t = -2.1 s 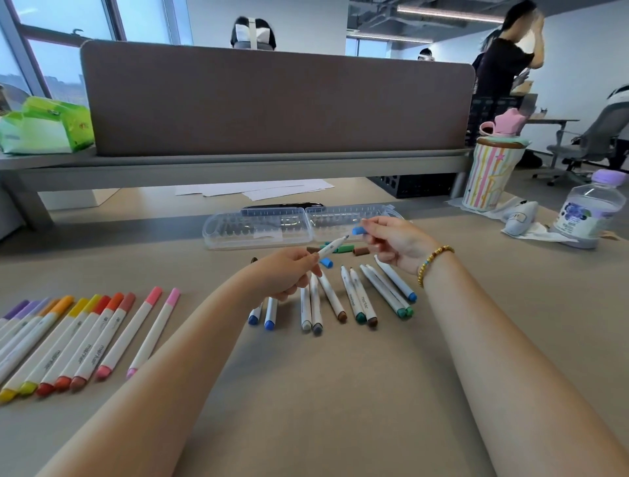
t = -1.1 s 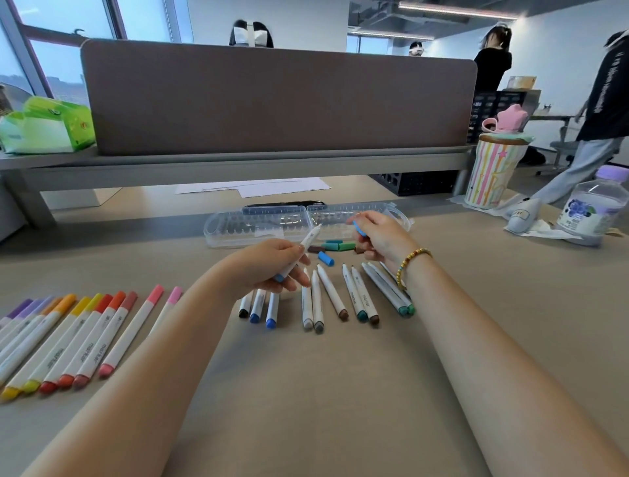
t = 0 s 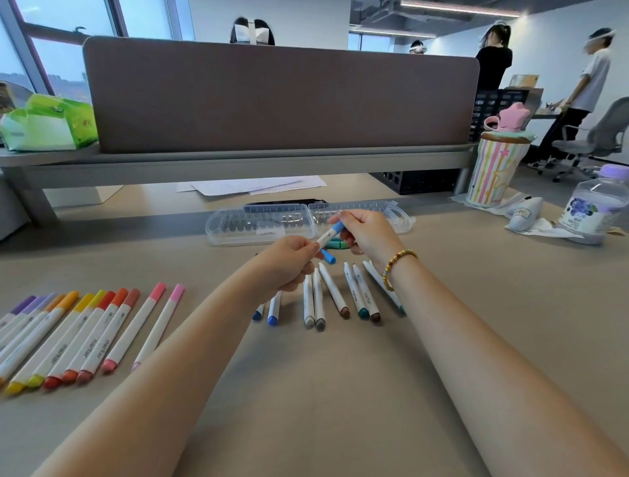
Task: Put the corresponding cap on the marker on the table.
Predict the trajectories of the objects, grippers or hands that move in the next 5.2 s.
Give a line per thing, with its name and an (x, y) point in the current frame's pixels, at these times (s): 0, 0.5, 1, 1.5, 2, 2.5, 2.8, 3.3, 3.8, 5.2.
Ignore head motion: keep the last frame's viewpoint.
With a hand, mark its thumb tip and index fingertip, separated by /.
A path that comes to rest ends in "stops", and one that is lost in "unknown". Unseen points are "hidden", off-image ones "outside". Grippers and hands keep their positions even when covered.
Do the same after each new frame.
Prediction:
white marker with light blue end: (322, 241) (292, 278) (312, 290) stops
light blue cap: (338, 227) (295, 250) (317, 262) stops
white marker with blue end: (397, 273) (397, 273) (399, 274) (372, 235) (295, 233) (301, 230) (314, 237) (316, 239) (316, 237) (322, 238)
blue cap: (328, 257) (328, 257) (328, 257) (328, 257) (328, 257) (338, 224) (346, 221) (339, 223) (349, 224) (346, 221)
left hand: (318, 245)/(324, 260) (300, 263)/(285, 280) (314, 266)/(299, 284) (311, 225)/(311, 250) (296, 248)/(301, 255) (298, 239)/(302, 256) (310, 246)/(309, 266) (313, 248)/(311, 268) (311, 248)/(310, 267) (316, 249)/(315, 269)
right hand: (342, 211)/(328, 223) (373, 207)/(361, 215) (386, 254)/(400, 262) (366, 220)/(372, 235) (330, 241)/(332, 248) (338, 229)/(336, 221) (354, 216)/(347, 217) (348, 220)/(339, 222) (349, 215)/(345, 224) (352, 216)/(344, 217)

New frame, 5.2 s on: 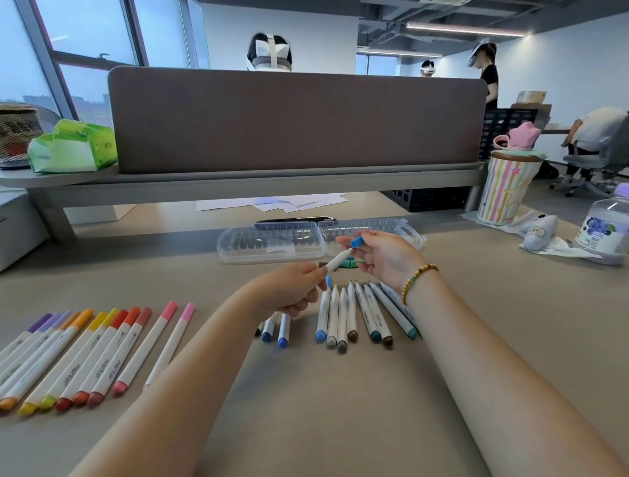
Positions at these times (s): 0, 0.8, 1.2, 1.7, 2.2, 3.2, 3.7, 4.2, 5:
white marker with light blue end: (323, 311) (323, 311) (323, 311) (314, 323) (312, 317) stops
white marker with blue end: (334, 263) (315, 277) (302, 320) (299, 326) stops
blue cap: (357, 242) (322, 243) (308, 287) hidden hidden hidden (308, 288) hidden hidden
white marker with dark brown end: (377, 314) (377, 314) (377, 314) (377, 314) (377, 314) (400, 317) (398, 302) (316, 257) (301, 265)
dark brown cap: (328, 266) (328, 266) (328, 266) (328, 266) (328, 266) (328, 266) (328, 266) (328, 266) (345, 231)
left hand: (327, 270)/(326, 290) (327, 264)/(309, 289) (315, 296)/(291, 304) (336, 296)/(325, 298) (337, 300)/(319, 308) (342, 304)/(338, 305) (308, 266)/(308, 282) (323, 267)/(326, 280) (310, 261)/(313, 275)
right hand: (362, 236)/(354, 237) (337, 226)/(322, 233) (352, 251)/(347, 253) (355, 282)/(358, 283) (348, 296)/(364, 294) (382, 286)/(388, 279) (377, 270)/(394, 277) (337, 235)/(333, 250) (344, 234)/(340, 223)

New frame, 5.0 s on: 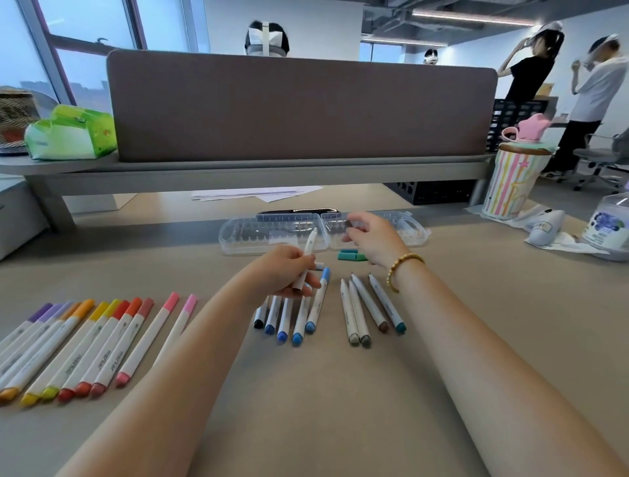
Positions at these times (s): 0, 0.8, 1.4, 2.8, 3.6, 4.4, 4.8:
white marker with dark brown end: (306, 258) (337, 255) (344, 284) (322, 317) stops
dark brown cap: (350, 223) (349, 238) (349, 247) hidden (326, 282) stops
white marker with brown end: (369, 303) (369, 303) (369, 303) (338, 252) (345, 253) (344, 254) (341, 285)
brown cap: (379, 260) (379, 260) (379, 260) (379, 260) (369, 234) (354, 242) (346, 248)
left hand: (314, 254)/(317, 267) (333, 259)/(333, 278) (352, 260)/(344, 286) (340, 255)/(346, 267) (337, 254)/(341, 275) (340, 249)/(340, 278) (352, 270)/(336, 294)
right hand: (349, 226)/(345, 215) (354, 235)/(343, 237) (347, 233)/(345, 246) (370, 232)/(368, 233) (375, 225)/(363, 234) (358, 228)/(342, 238) (350, 232)/(337, 245)

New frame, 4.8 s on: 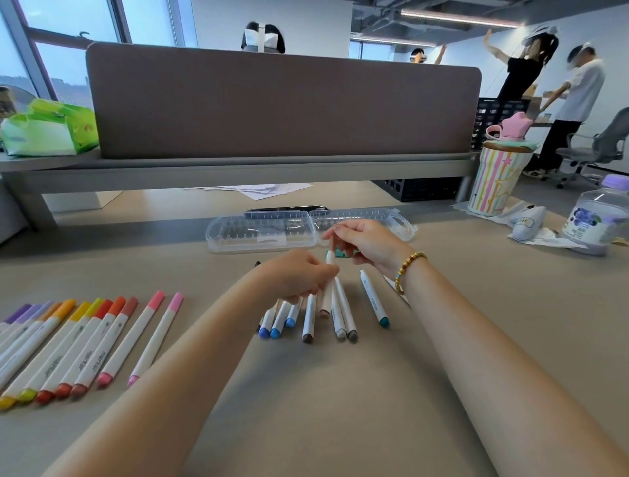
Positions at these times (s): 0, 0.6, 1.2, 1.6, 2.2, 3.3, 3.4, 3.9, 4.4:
white marker with brown end: (327, 280) (316, 318) (315, 310) stops
brown cap: (332, 244) (325, 261) (319, 277) stops
white marker with dark teal end: (374, 298) (374, 298) (374, 300) (321, 252) (290, 238) (338, 246) (339, 247) (337, 245) (325, 289)
dark teal cap: (338, 247) (338, 247) (338, 247) (338, 247) (337, 248) (363, 231) (359, 234) (350, 234) (331, 261)
left hand: (338, 265)/(322, 290) (324, 285)/(305, 288) (310, 260)/(307, 278) (323, 244)/(331, 260) (294, 238)/(303, 249) (332, 250)/(332, 278) (332, 252)/(333, 279) (334, 246)/(333, 272) (331, 278)/(311, 296)
right hand: (336, 228)/(323, 241) (380, 249)/(375, 256) (355, 278)/(368, 281) (328, 231)/(326, 244) (333, 247)/(339, 246) (366, 225)/(359, 230) (362, 229)/(352, 234) (355, 217)/(337, 229) (374, 218)/(368, 224)

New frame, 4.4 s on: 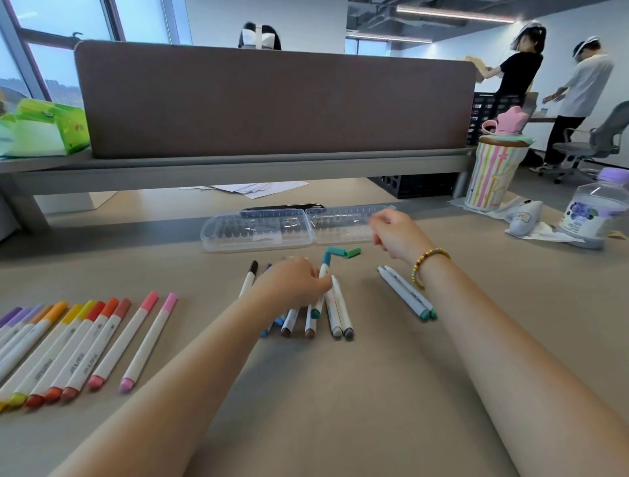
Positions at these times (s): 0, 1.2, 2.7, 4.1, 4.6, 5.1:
white marker with dark teal end: (320, 287) (324, 309) stops
dark teal cap: (326, 259) (323, 273) stops
white marker with mint end: (403, 293) (396, 293) (307, 231) (323, 240) (320, 232) (342, 249)
mint cap: (337, 252) (337, 252) (346, 232) (342, 228) (335, 221) (352, 223)
left hand: (327, 276)/(306, 295) (306, 256)/(300, 274) (307, 239)/(311, 262) (317, 243)/(319, 271) (319, 237)/(320, 264) (344, 241)/(348, 273)
right hand: (370, 214)/(364, 221) (371, 277)/(387, 280) (352, 234)/(338, 234) (345, 216)/(337, 222) (342, 207)/(331, 216) (350, 216)/(338, 223)

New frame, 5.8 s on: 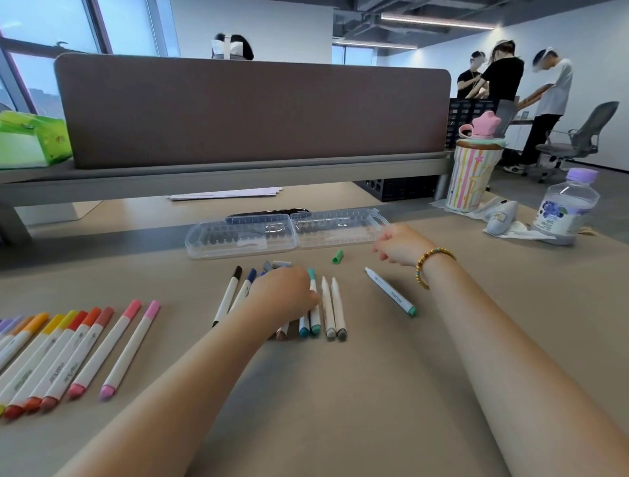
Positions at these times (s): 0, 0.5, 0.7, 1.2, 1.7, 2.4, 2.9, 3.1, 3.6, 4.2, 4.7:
white marker with green end: (390, 291) (372, 279) (328, 256) (291, 243) (315, 262) (316, 258) (326, 248) (323, 277) (335, 305) stops
green cap: (338, 257) (338, 257) (339, 258) (340, 259) (348, 249) (342, 247) (343, 223) (326, 246) (324, 277) stops
white marker with dark gray end: (338, 308) (338, 308) (338, 308) (338, 308) (338, 308) (338, 308) (338, 308) (338, 308) (338, 308) (360, 304) (291, 251)
left hand: (306, 289)/(296, 299) (304, 260)/(300, 280) (315, 250)/(326, 266) (295, 252)/(301, 260) (306, 259)/(306, 277) (310, 258)/(312, 275) (324, 249)/(333, 277) (329, 270)/(306, 290) (322, 286)/(307, 300) (303, 270)/(295, 289) (286, 245)/(300, 263)
right hand: (378, 243)/(372, 250) (356, 261)/(371, 273) (326, 238)/(329, 253) (350, 257)/(333, 251) (350, 242)/(345, 247) (345, 239)/(334, 246) (333, 223)/(327, 226) (323, 233)/(320, 241) (354, 262)/(354, 273) (342, 283)/(358, 292) (300, 229)/(299, 246)

